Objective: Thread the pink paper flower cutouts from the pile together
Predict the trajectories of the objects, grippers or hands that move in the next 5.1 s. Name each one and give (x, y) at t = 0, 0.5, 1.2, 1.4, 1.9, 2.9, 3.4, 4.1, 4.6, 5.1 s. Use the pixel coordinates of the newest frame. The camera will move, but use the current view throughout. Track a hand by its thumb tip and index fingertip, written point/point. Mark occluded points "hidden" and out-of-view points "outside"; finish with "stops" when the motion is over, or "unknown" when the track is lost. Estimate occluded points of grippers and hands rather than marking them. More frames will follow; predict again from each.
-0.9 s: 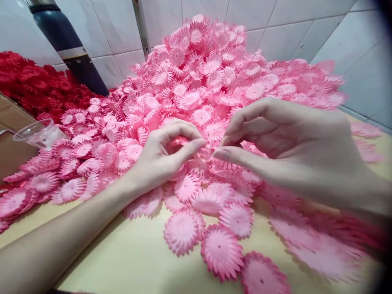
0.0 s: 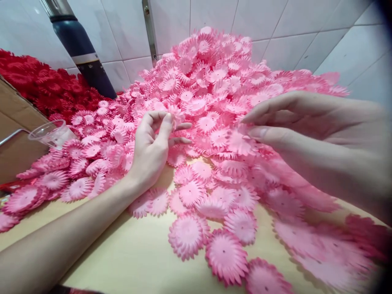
pink paper flower stack: (240, 140) (224, 139) (223, 144) (225, 157) (218, 154) (227, 142) (236, 142) (227, 147) (290, 71) hidden
left hand: (180, 117)/(176, 124) (202, 139)/(191, 124) (216, 153)/(217, 144) (232, 175)/(232, 167) (221, 159)/(223, 162) (219, 147)/(217, 151) (224, 148)/(220, 160) (230, 153)/(224, 163) (193, 124)/(190, 133) (199, 136)/(197, 111)
right hand: (248, 135)/(247, 131) (235, 149)/(244, 128) (228, 153)/(264, 141) (222, 165)/(248, 152) (221, 166)/(230, 157) (231, 136)/(251, 128) (242, 128)/(257, 120) (225, 155)/(234, 134) (298, 35)/(280, 54) (369, 226)/outside

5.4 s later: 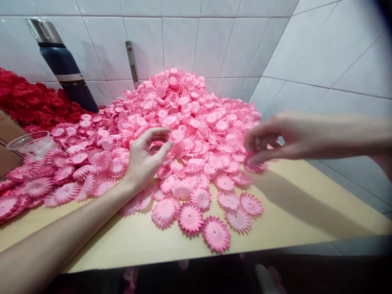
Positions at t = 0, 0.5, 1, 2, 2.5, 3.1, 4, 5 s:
deep pink paper flower stack: (256, 163) (179, 148) (163, 138) (162, 138) (163, 139) (175, 147) (176, 144) (178, 143)
left hand: (175, 144)/(174, 133) (184, 159)/(183, 132) (174, 145)/(169, 137) (173, 143)/(170, 144) (173, 144)/(173, 137) (179, 157)/(177, 138) (181, 155)/(181, 141) (179, 152)/(179, 147)
right hand: (247, 163)/(259, 163) (183, 147)/(179, 145) (187, 190)/(169, 180) (176, 144)/(170, 131) (180, 137)/(178, 133) (179, 143)/(182, 146) (179, 149)/(178, 152) (179, 147)/(178, 151)

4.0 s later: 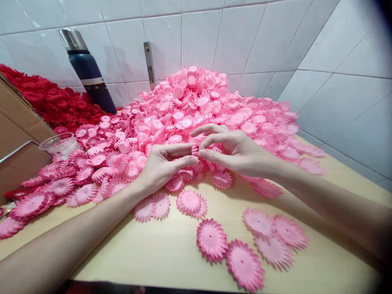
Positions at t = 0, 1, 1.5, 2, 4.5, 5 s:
pink paper flower cutout: (290, 232) (290, 232) (290, 232) (290, 232) (276, 194) (220, 166)
left hand: (201, 162)/(201, 147) (199, 159)/(200, 154) (202, 164)/(203, 156) (197, 150)/(205, 154) (246, 286)/(259, 256) (216, 173)/(215, 174)
right hand: (199, 157)/(198, 160) (200, 154)/(198, 158) (202, 156)/(200, 159) (204, 152)/(205, 155) (269, 182)/(275, 188) (226, 167)/(229, 162)

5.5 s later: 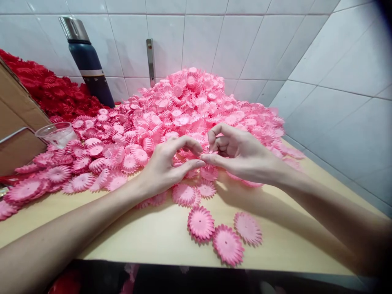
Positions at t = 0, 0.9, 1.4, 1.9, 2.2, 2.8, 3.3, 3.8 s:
pink paper flower cutout: (207, 157) (199, 154) (198, 153) (200, 151) (213, 145) (198, 149) (202, 140) (199, 143)
left hand: (207, 163)/(204, 155) (205, 164)/(193, 149) (202, 161)/(194, 148) (208, 155)/(191, 147) (182, 136)/(170, 134) (200, 151)/(187, 148) (201, 151)/(187, 150) (195, 148)/(186, 151)
right hand: (202, 159)/(211, 149) (195, 166)/(204, 156) (200, 168)/(203, 149) (200, 163)/(205, 150) (217, 146)/(220, 137) (201, 163)/(205, 148) (207, 157)/(216, 144) (210, 148)/(210, 146)

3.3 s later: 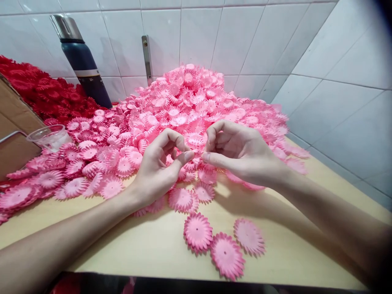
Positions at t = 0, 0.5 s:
right hand: (204, 160)/(212, 147) (207, 150)/(206, 148)

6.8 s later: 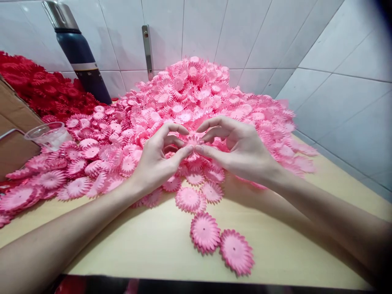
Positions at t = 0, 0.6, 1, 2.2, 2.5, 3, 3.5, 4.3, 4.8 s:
deep pink paper flower stack: (171, 183) (166, 182) (191, 137) (195, 143) (197, 140) (196, 144) (196, 147) (194, 134) (194, 130)
left hand: (197, 149)/(191, 138) (172, 129)/(170, 123) (189, 139)/(188, 132) (193, 147)/(195, 142) (195, 149)/(195, 140) (203, 158)/(203, 151) (200, 153)/(196, 154) (195, 136)/(188, 139) (192, 134)/(188, 139)
right hand: (195, 149)/(195, 136) (178, 179)/(169, 187) (196, 144)/(207, 125) (195, 148)/(195, 134) (196, 145)/(200, 133) (193, 149)/(206, 139) (195, 156)/(196, 140) (197, 128)/(204, 118) (198, 127)/(208, 122)

